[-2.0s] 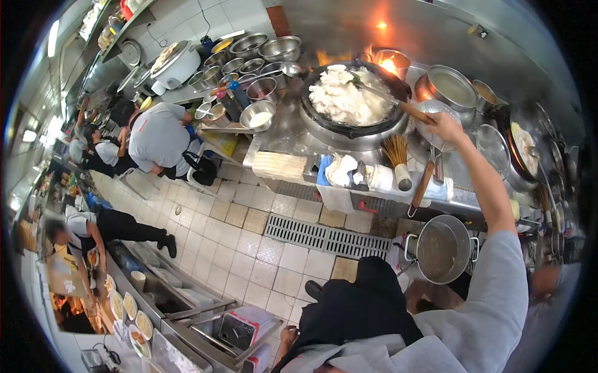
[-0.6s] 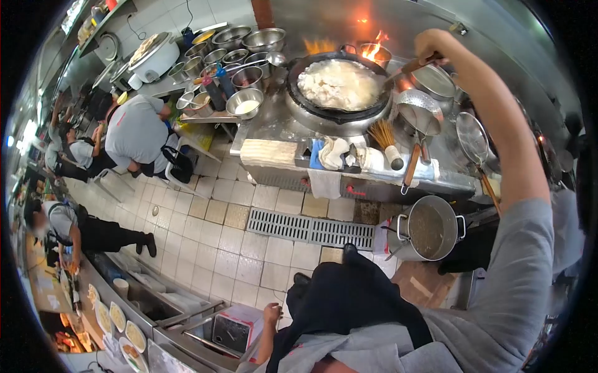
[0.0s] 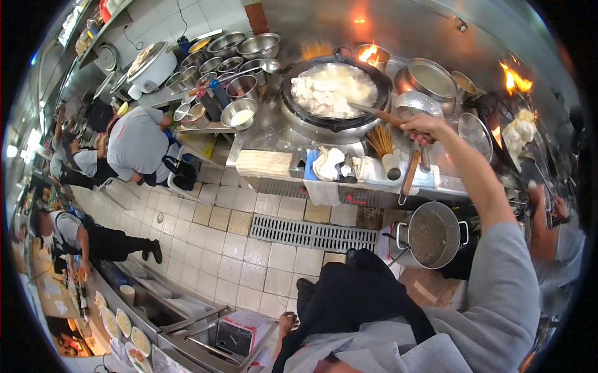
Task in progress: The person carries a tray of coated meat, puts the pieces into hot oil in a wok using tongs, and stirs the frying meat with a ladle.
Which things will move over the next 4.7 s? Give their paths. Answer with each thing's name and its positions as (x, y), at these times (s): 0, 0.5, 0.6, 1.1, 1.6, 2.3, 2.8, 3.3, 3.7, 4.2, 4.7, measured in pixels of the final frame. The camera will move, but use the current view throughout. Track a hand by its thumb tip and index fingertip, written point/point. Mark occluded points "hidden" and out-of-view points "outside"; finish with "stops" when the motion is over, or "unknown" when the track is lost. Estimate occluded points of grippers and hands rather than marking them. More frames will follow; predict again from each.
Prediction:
metal wok spatula with wooden handle: (381, 115) (378, 125) (376, 125) (385, 117) (385, 128) (385, 80) (391, 109) (370, 119) (375, 130) (371, 131) (393, 109)
left hand: (295, 315)/(293, 313) (289, 319)/(288, 316) (292, 325)/(292, 323) (286, 321)/(285, 320) (279, 314)/(279, 311) (271, 306)/(270, 303) (295, 327)/(296, 325) (285, 303)/(283, 299) (290, 325)/(291, 322) (282, 322)/(281, 318) (282, 320)/(282, 316)
right hand: (402, 126)/(406, 131) (396, 148)/(396, 147) (395, 152)/(395, 149) (422, 151)/(418, 132) (443, 169)/(431, 145) (401, 64)/(408, 60) (421, 110)/(430, 113) (380, 137)/(382, 136) (392, 151)/(398, 154) (386, 150)/(389, 158) (417, 136)/(420, 127)

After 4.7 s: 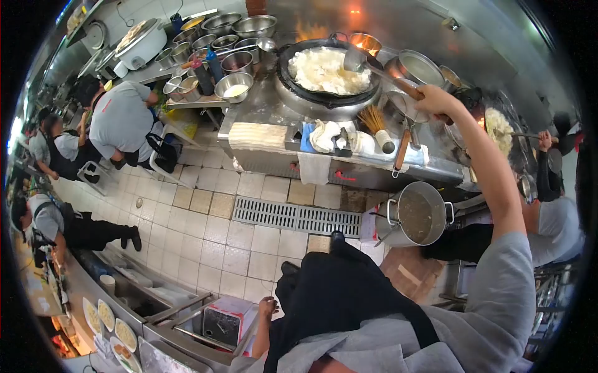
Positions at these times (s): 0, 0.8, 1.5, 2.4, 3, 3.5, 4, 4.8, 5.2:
metal wok spatula with wooden handle: (396, 82) (400, 54) (391, 84) (379, 78) (384, 68) (350, 57) (357, 78) (386, 58) (395, 69)
left hand: (275, 301)/(274, 297) (285, 296)/(285, 291) (292, 288)/(290, 285) (288, 300)/(285, 295) (274, 295)/(272, 291) (279, 305)/(280, 302) (278, 304)/(277, 300) (274, 294)/(274, 289) (287, 301)/(286, 298)
right hand: (417, 107)/(420, 101) (420, 63)/(429, 65) (411, 86)/(415, 93) (391, 89)/(391, 91) (419, 90)/(413, 78) (384, 76)/(382, 72) (404, 100)/(392, 85) (407, 67)/(412, 67) (416, 62)/(425, 68)

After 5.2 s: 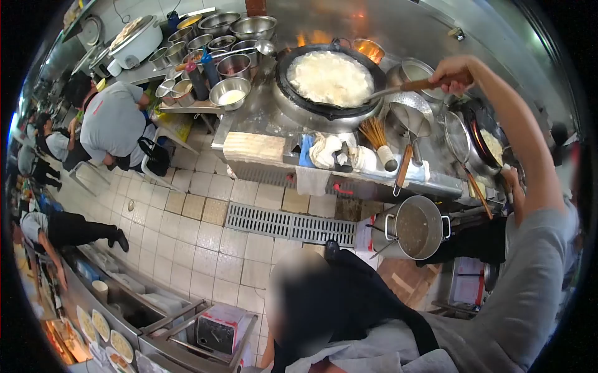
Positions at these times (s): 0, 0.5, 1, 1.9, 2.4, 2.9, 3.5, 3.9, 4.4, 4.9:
metal wok spatula with wooden handle: (406, 87) (362, 110) (369, 102) (401, 85) (415, 93) (408, 94) (386, 95) (406, 93) (421, 83) (414, 98)
left hand: (283, 314)/(281, 311) (280, 304)/(277, 300) (283, 316)/(283, 315) (275, 318)/(274, 313) (276, 309)/(274, 305) (297, 316)/(295, 312) (288, 312)/(284, 308) (278, 322)/(276, 318) (264, 312)/(261, 307) (283, 316)/(280, 311)
right hand: (430, 82)/(439, 89) (379, 124)/(382, 129) (380, 113)/(384, 120) (435, 119)/(433, 114) (428, 107)/(431, 109) (423, 106)/(422, 107) (406, 110)/(407, 112) (437, 113)/(438, 110) (446, 103)/(446, 94) (437, 105)/(435, 106)

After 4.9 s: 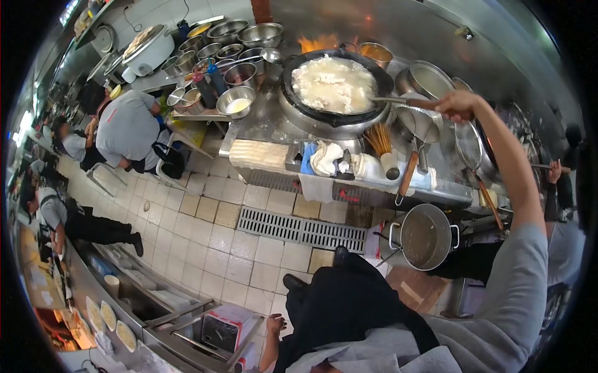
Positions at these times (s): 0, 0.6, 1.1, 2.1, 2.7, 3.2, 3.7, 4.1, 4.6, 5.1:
metal wok spatula with wooden handle: (413, 103) (377, 95) (391, 102) (362, 76) (383, 116) (376, 105) (378, 107) (380, 113) (375, 102) (375, 118)
right hand: (437, 110)/(436, 111) (390, 116)/(392, 116) (425, 132)/(417, 118) (389, 107)/(387, 97) (425, 155)/(413, 130) (411, 140)/(401, 120) (415, 145)/(405, 123) (420, 157)/(409, 131) (405, 141)/(400, 117) (394, 167)/(396, 143)

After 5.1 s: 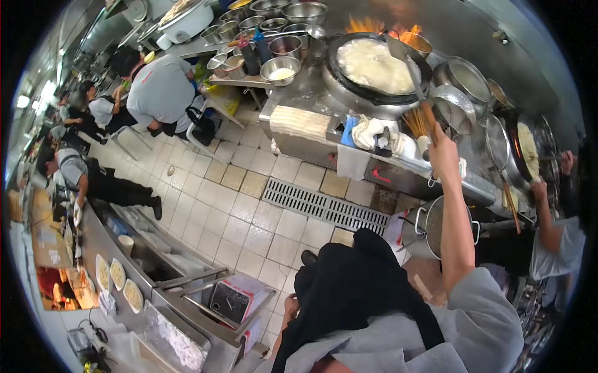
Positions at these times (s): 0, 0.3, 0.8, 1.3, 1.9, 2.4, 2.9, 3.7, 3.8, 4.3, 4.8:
metal wok spatula with wooden handle: (420, 97) (388, 62) (425, 84) (459, 110) (430, 92) (335, 121) (321, 129) stops
left hand: (301, 298)/(297, 294) (284, 297)/(284, 291) (291, 301)/(291, 295) (287, 277)/(287, 271) (286, 289)/(286, 284) (291, 302)/(290, 296) (282, 303)/(282, 301) (276, 238)/(279, 233) (283, 238)/(286, 233) (263, 293)/(263, 289) (290, 297)/(288, 294)
right hand: (434, 144)/(438, 122) (415, 91)/(413, 84) (468, 114)/(453, 92) (506, 144)/(491, 122) (450, 139)/(451, 118) (341, 156)/(347, 137) (357, 189)/(360, 185) (367, 301)/(365, 305) (373, 291)/(371, 295) (396, 264)/(399, 266) (372, 233)/(374, 235)

